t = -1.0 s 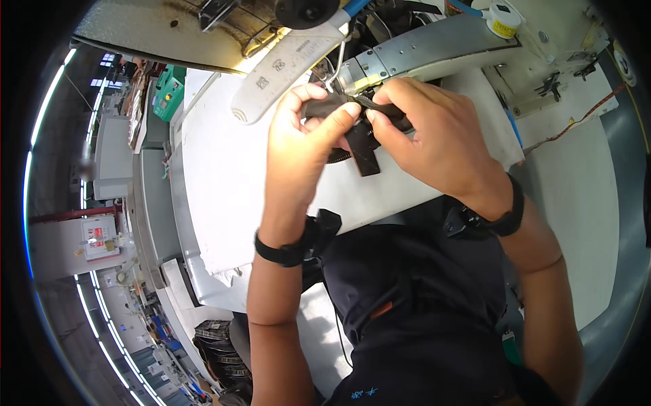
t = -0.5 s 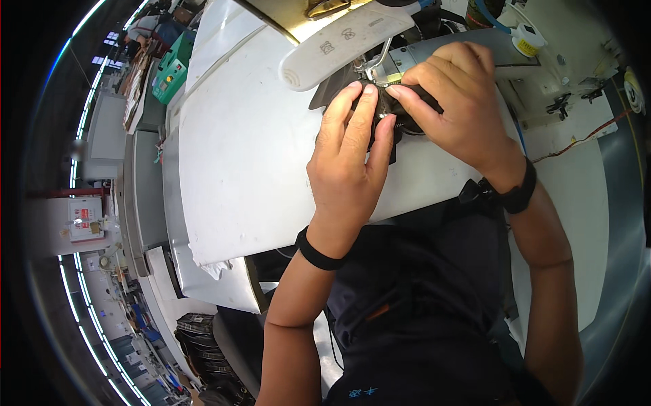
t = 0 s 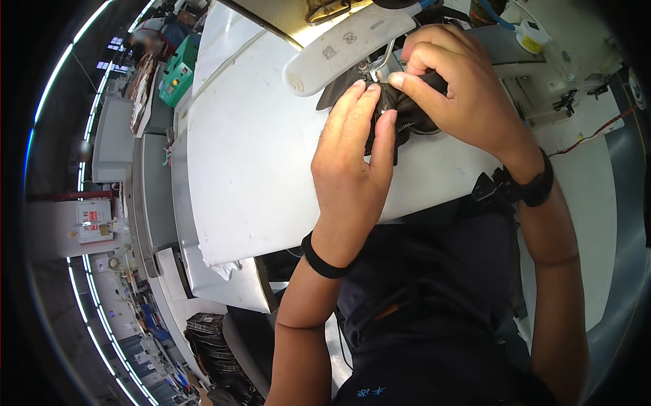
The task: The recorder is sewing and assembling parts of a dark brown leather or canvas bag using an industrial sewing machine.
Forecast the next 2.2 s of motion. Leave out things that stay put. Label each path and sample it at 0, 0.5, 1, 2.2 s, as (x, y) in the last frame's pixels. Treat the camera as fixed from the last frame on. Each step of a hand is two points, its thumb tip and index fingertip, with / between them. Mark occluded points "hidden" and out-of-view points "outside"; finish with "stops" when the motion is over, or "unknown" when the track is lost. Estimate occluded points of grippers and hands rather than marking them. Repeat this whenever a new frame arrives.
dark brown bag piece with zipper: (399, 110) (398, 106) (398, 110) (360, 110)
left hand: (388, 116)/(377, 90) (389, 113)/(375, 94) (384, 106)/(373, 97) (347, 93)/(334, 69)
right hand: (401, 80)/(426, 81) (400, 75)/(431, 79) (399, 72)/(426, 74) (382, 115)/(392, 106)

